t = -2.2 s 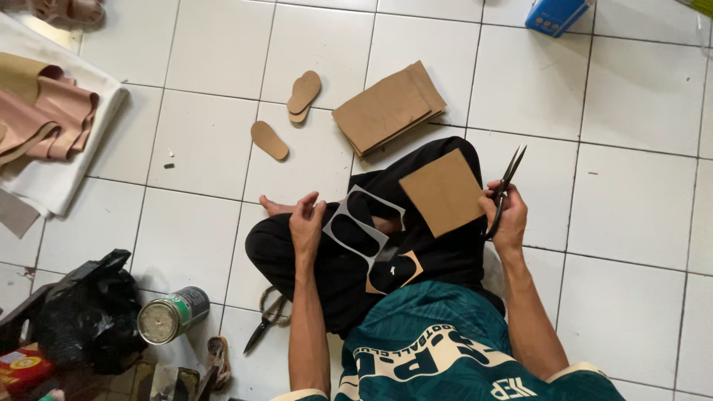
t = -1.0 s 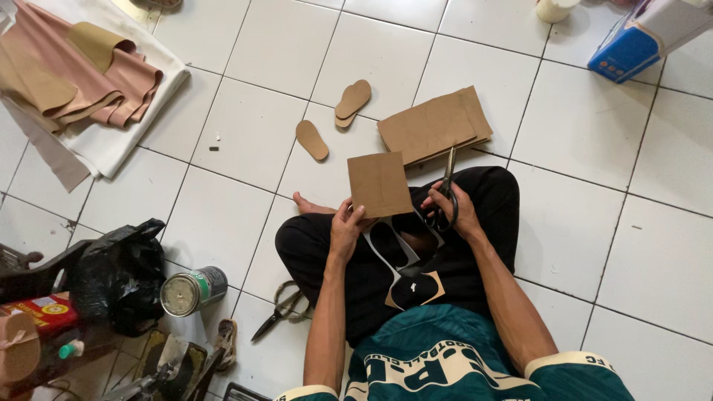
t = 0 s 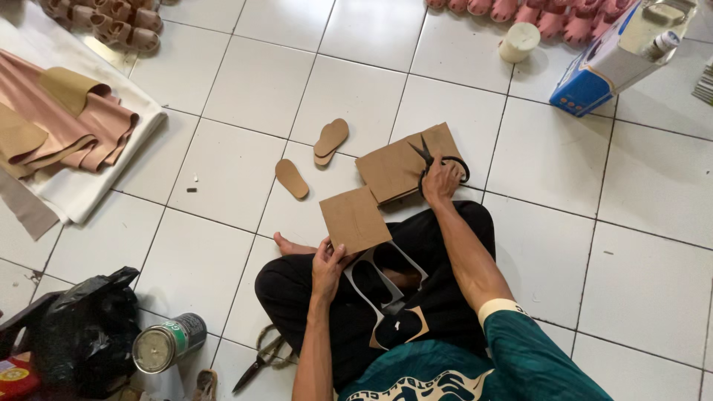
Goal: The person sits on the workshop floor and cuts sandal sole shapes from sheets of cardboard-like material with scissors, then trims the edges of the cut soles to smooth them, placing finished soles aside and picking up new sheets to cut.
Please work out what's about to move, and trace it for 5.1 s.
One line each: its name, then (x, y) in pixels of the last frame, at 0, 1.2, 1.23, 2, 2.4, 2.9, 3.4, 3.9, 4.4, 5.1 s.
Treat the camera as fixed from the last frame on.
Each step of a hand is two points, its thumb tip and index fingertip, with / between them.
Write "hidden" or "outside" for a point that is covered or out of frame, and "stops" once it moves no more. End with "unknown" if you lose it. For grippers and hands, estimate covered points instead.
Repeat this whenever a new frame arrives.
brown cardboard sheet with traced sole outline: (355, 221) (350, 216) (350, 216) (325, 199) (325, 193) (324, 189) (326, 196) (333, 197) (343, 203) (352, 209)
black scissors: (438, 165) (458, 168) (454, 169) (400, 284) (399, 277) (382, 254) (382, 260) (385, 259) (390, 264) (393, 262)
left hand: (344, 233)/(343, 220) (339, 229)/(340, 217) (340, 229)/(340, 218) (327, 215)/(318, 206) (330, 218)/(318, 204) (323, 217)/(316, 204) (324, 226)/(317, 211) (333, 229)/(326, 213) (340, 233)/(325, 210) (347, 237)/(335, 215)
right hand: (419, 154)/(441, 133) (429, 150)/(451, 148) (426, 151)/(447, 147) (384, 287)/(390, 275) (387, 284)/(385, 279) (369, 265)/(366, 244) (367, 274)/(363, 245) (375, 268)/(375, 261) (378, 269)/(373, 260) (384, 269)/(384, 270)

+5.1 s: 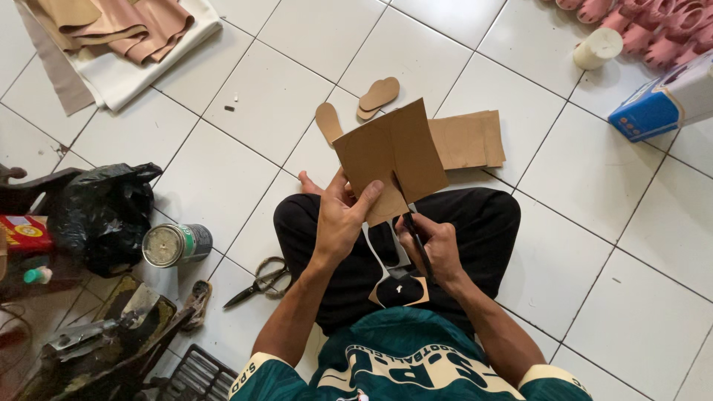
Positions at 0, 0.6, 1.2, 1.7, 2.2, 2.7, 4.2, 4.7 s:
brown cardboard sheet with traced sole outline: (390, 160) (389, 163) (395, 169) (398, 172) (400, 184) (399, 185) (401, 215) (402, 221)
left hand: (379, 185)/(371, 162) (371, 179)/(364, 159) (380, 183)/(372, 161) (382, 185)/(375, 164) (387, 180)/(383, 172) (384, 177)/(381, 166) (397, 196)/(396, 182) (399, 200)/(399, 191)
right hand: (401, 229)/(400, 231) (396, 228)/(394, 209) (396, 223)/(398, 218) (401, 226)/(400, 223) (399, 230)/(403, 220) (400, 228)/(400, 223) (401, 232)/(406, 220) (408, 231)/(413, 229)

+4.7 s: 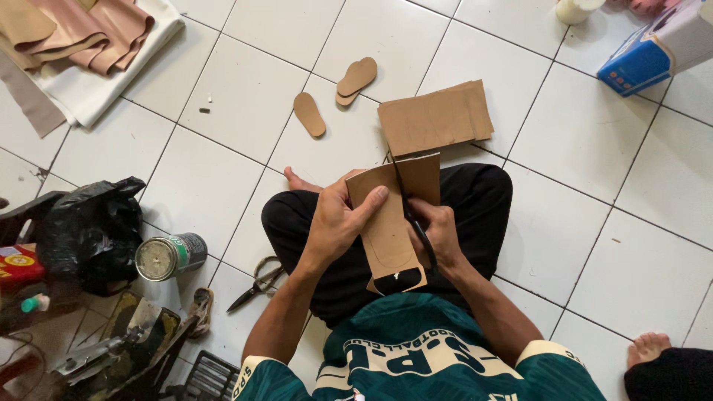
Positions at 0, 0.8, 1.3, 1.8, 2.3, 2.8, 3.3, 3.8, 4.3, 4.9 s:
brown cardboard sheet with traced sole outline: (390, 212) (382, 224) (371, 224) (359, 221) (341, 177) (344, 189) (342, 183) (339, 180) (339, 175) (336, 153)
black scissors: (412, 217) (414, 219) (416, 221) (416, 222) (398, 196) (400, 197) (406, 195) (408, 196) (410, 198) (404, 199)
left hand: (384, 191)/(383, 181) (388, 200)/(388, 188) (385, 200)/(385, 189) (370, 190)/(369, 179) (364, 163)/(342, 135) (369, 176)/(347, 147) (367, 175)/(290, 164) (367, 178)/(351, 142) (371, 173)/(359, 139) (360, 158)/(361, 150)
right hand: (399, 219)/(404, 217) (401, 222)/(406, 218) (400, 226)/(402, 221) (407, 227)/(407, 225) (383, 197)/(382, 186) (382, 195)/(382, 174) (388, 196)/(389, 187) (391, 202)/(388, 193) (392, 202)/(394, 199) (383, 199)/(384, 191)

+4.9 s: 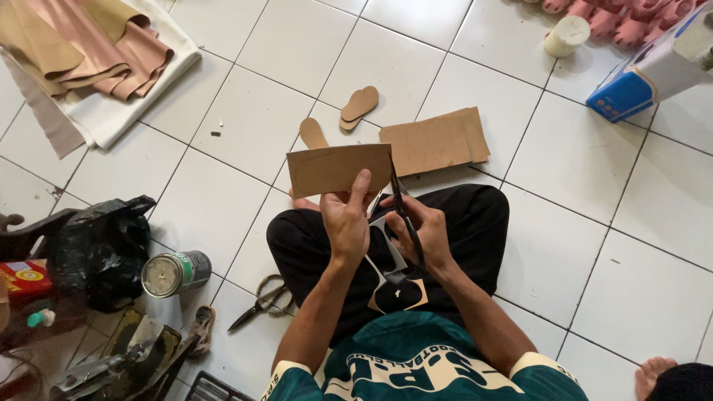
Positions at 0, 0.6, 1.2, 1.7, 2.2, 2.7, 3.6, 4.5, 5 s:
left hand: (362, 175)/(363, 168) (365, 182)/(365, 176) (366, 186)/(367, 177) (369, 187)/(373, 182) (369, 187)/(371, 185) (370, 179)/(366, 179) stops

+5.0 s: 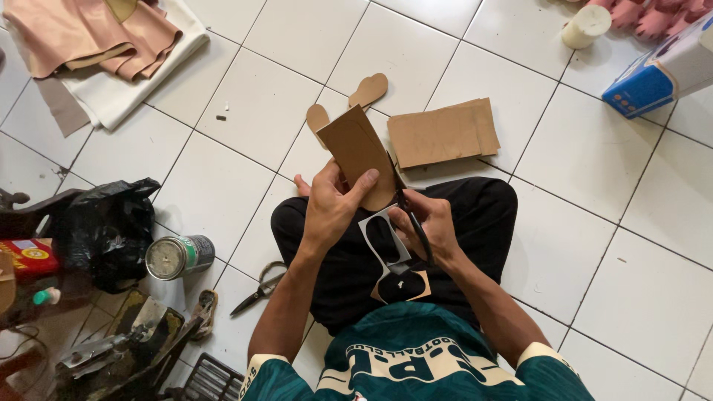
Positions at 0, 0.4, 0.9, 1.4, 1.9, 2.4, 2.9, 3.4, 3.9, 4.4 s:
brown cardboard sheet with traced sole outline: (359, 157) (363, 158) (363, 162) (369, 172) (372, 174) (374, 176) (383, 190) (386, 193) (384, 194) (394, 210)
left hand: (373, 174)/(370, 164) (377, 173)/(373, 162) (367, 161)/(361, 139) (373, 173)/(367, 154) (377, 176)/(375, 156) (367, 161)/(362, 141) (375, 174)/(372, 158) (379, 175)/(377, 160) (377, 164)/(379, 153) (390, 181)/(392, 169)
right hand: (388, 212)/(393, 211) (392, 214)/(392, 207) (394, 218)/(388, 206) (389, 213)/(386, 197) (391, 213)/(392, 205) (395, 216)/(395, 212) (395, 214)/(393, 194) (398, 215)/(397, 200) (401, 217)/(398, 211) (401, 213)/(398, 197)

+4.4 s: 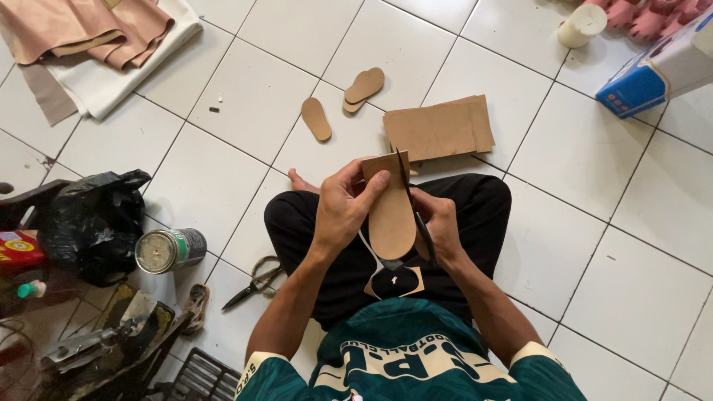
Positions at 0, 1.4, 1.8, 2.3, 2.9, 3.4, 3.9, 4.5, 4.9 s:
brown cardboard sheet with traced sole outline: (389, 205) (380, 214) (374, 213) (364, 193) (345, 172) (349, 179) stops
black scissors: (413, 209) (414, 210) (417, 213) (414, 206) (395, 193) (398, 194) (400, 192) (404, 197) (407, 196)
left hand: (385, 176)/(387, 164) (388, 185)/(386, 181) (389, 182)/(387, 178) (363, 151)/(380, 155) (367, 161)/(338, 145) (378, 168)/(349, 148) (378, 171)/(357, 151) (375, 176)/(360, 150) (376, 177)/(363, 150)
right hand: (395, 208)/(393, 192) (402, 211)/(397, 201) (399, 213)/(396, 203) (401, 209)/(399, 205) (379, 191)/(377, 174) (381, 190)/(380, 183) (381, 189)/(384, 184) (386, 197)/(387, 190) (388, 201)/(390, 194)

